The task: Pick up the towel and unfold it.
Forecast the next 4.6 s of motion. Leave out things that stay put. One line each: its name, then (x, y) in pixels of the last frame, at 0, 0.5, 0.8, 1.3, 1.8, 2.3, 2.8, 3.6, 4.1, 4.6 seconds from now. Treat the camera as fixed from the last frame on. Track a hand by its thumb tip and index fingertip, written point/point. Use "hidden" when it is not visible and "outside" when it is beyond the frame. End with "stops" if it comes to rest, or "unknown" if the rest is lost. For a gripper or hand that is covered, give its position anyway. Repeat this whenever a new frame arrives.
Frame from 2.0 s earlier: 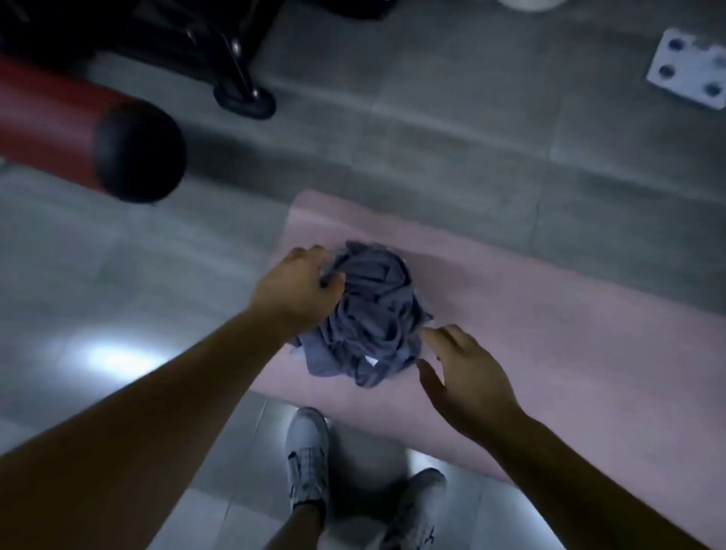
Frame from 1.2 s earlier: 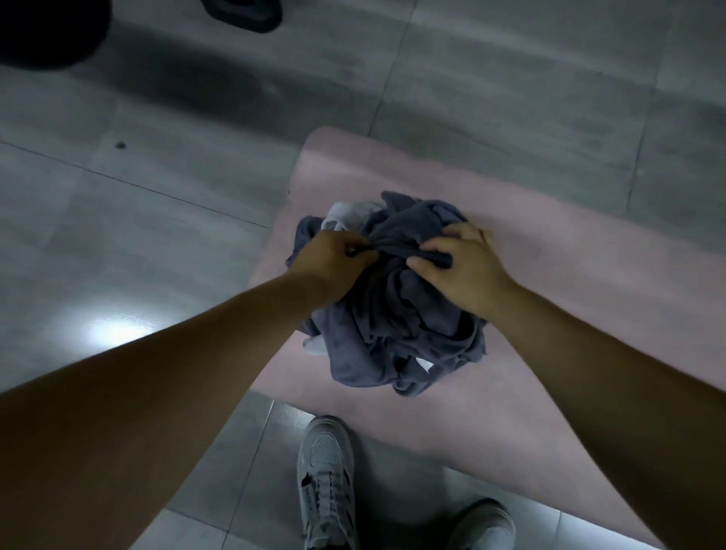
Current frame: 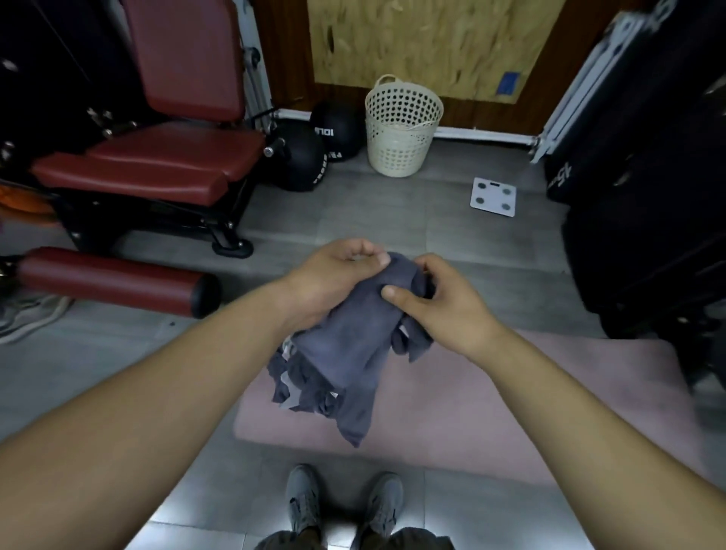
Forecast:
dark gray towel: (361, 329) (409, 331) (397, 325) (399, 319) (383, 306) (413, 337) (411, 340) (446, 368) (415, 327) (413, 346)
left hand: (389, 258)/(391, 263) (386, 308)/(385, 310) (399, 266)/(399, 269) (420, 234)/(392, 243) (389, 181)/(383, 187) (393, 259)/(394, 225) (381, 193)/(356, 198) (454, 286)/(473, 245) (366, 201)/(357, 203) (445, 305)/(456, 285)
right hand: (382, 289)/(406, 285) (452, 227)/(461, 248) (447, 252)/(466, 272) (426, 239)/(418, 254) (432, 280)/(475, 305) (466, 276)/(476, 309) (503, 300)/(511, 330) (467, 262)/(468, 292) (509, 316)/(533, 341) (452, 288)/(454, 301)

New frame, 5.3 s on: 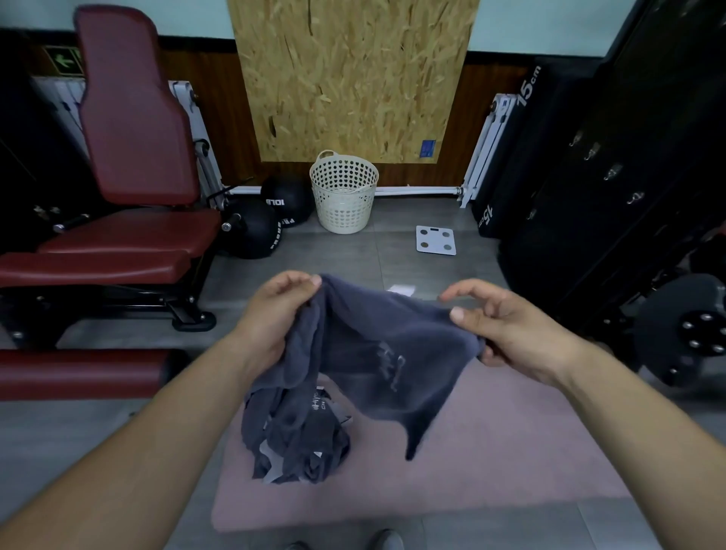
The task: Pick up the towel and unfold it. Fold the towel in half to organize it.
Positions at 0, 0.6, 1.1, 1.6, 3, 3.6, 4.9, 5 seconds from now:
dark gray towel: (363, 346) (384, 425) (393, 379) (389, 389) (316, 373) (346, 322) (371, 327) (371, 333)
left hand: (321, 278)/(315, 280) (353, 313)/(359, 305) (382, 332)/(393, 317) (391, 328)/(394, 309) (221, 231)/(233, 226) (204, 258)/(213, 251) (218, 279)/(223, 276) (224, 278)/(228, 278)
right hand: (445, 311)/(443, 312) (404, 326)/(401, 329) (399, 318)/(396, 315) (385, 307)/(399, 311) (414, 418)/(435, 424) (490, 323)/(509, 327) (513, 261)/(519, 273) (512, 265)/(523, 280)

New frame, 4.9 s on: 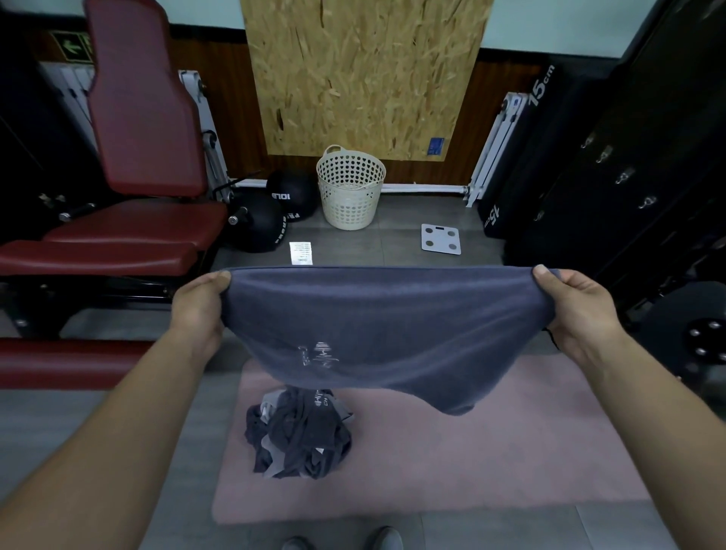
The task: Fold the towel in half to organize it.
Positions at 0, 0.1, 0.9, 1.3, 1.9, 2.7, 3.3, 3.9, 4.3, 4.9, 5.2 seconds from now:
dark gray towel: (386, 329) (386, 335) (375, 431) (365, 380) (341, 335) (391, 326) (396, 378) (349, 401) (364, 360) (385, 400) (399, 389)
left hand: (231, 276)/(236, 272) (237, 274)/(241, 274) (397, 338)/(405, 320) (358, 306)/(374, 298) (324, 250)/(339, 244) (295, 262)/(308, 258) (352, 349)/(358, 329) (331, 329)/(352, 340) (322, 314)/(342, 327) (283, 300)/(353, 332) (345, 355)/(354, 352)
right hand: (532, 266)/(539, 278) (531, 269)/(543, 285) (409, 322)/(394, 333) (432, 331)/(424, 317) (402, 369)/(399, 359) (467, 262)/(466, 248) (440, 354)/(428, 323) (424, 375)/(394, 369) (436, 322)/(411, 318) (430, 339)/(404, 347) (447, 337)/(424, 346)

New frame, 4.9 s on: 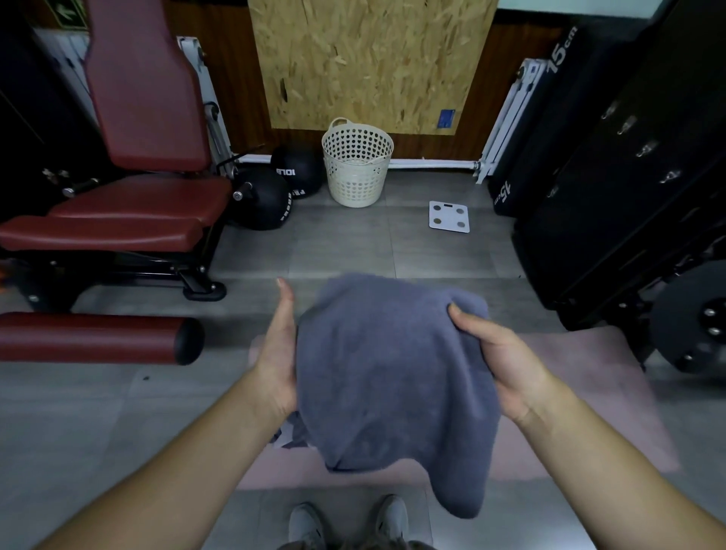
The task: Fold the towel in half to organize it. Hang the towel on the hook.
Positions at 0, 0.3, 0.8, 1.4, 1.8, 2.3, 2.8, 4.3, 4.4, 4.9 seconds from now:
dark gray towel: (395, 374) (409, 363) (379, 332) (368, 319) (372, 312) (370, 316) (368, 326) (403, 324) (411, 325) (421, 325)
left hand: (290, 273)/(361, 305) (354, 329)/(363, 326) (355, 299)/(374, 295) (338, 277)/(368, 286) (325, 266)/(362, 274) (318, 268)/(349, 279) (317, 270)/(348, 287) (349, 299)/(326, 271) (356, 308)/(360, 270) (368, 294)/(366, 295)
right hand: (442, 312)/(415, 321) (460, 311)/(435, 320) (445, 294)/(457, 270) (405, 333)/(405, 330) (382, 371)/(386, 357) (391, 351)/(404, 348) (405, 356)/(404, 348) (477, 291)/(484, 279) (474, 301)/(496, 270) (486, 321)/(491, 321)

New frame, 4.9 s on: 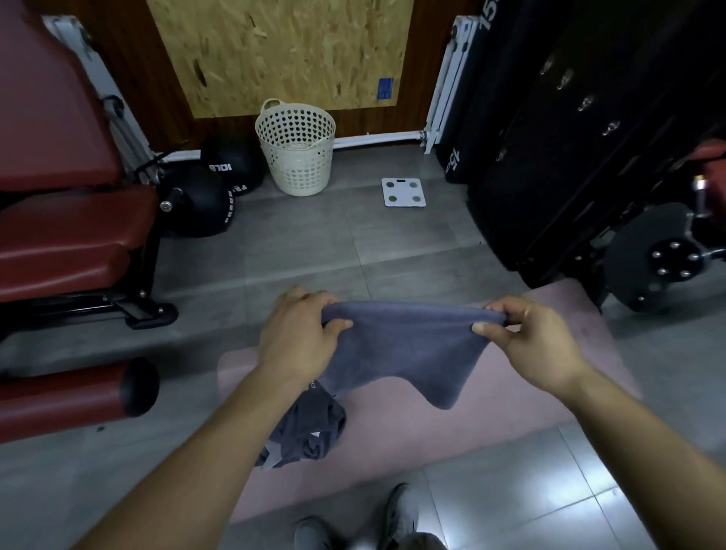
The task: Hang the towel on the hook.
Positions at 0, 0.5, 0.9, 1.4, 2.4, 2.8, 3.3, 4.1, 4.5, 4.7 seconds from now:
dark gray towel: (406, 344) (531, 293) (504, 188) (502, 37) (517, 70) (524, 79) (524, 85) (524, 86) (525, 89) (524, 94)
left hand: (339, 318)/(337, 319) (500, 278)/(498, 274) (491, 175)/(486, 178) (501, 44)/(499, 41) (520, 71)/(521, 68) (539, 67)/(535, 63) (534, 72)/(537, 73) (529, 76)/(535, 81) stops
right hand: (476, 326)/(483, 327) (550, 250)/(551, 252) (539, 159)/(534, 158) (512, 31)/(520, 28) (528, 64)/(532, 64) (545, 79)/(544, 74) (538, 84)/(542, 83) (537, 84)/(543, 81) (531, 90)/(541, 85) (527, 99)/(537, 95)

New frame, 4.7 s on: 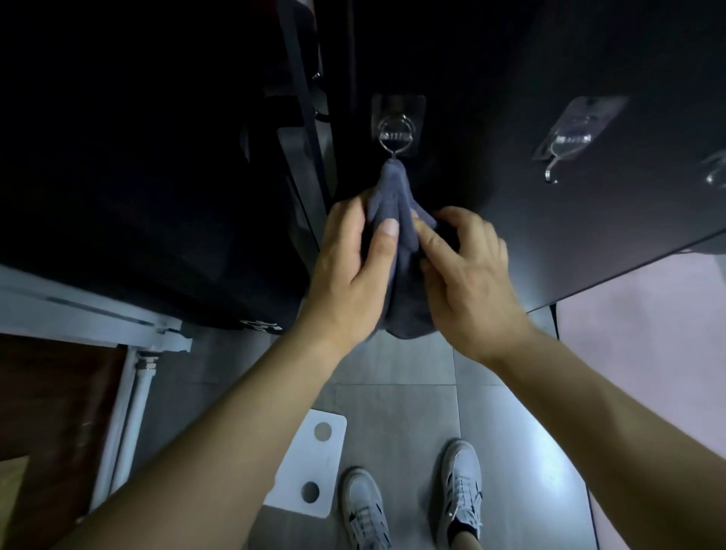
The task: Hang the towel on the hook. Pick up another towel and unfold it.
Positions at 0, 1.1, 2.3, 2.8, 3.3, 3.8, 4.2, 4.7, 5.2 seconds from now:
left hand: (386, 223)/(387, 201) outside unknown
right hand: (434, 256)/(419, 210) outside unknown

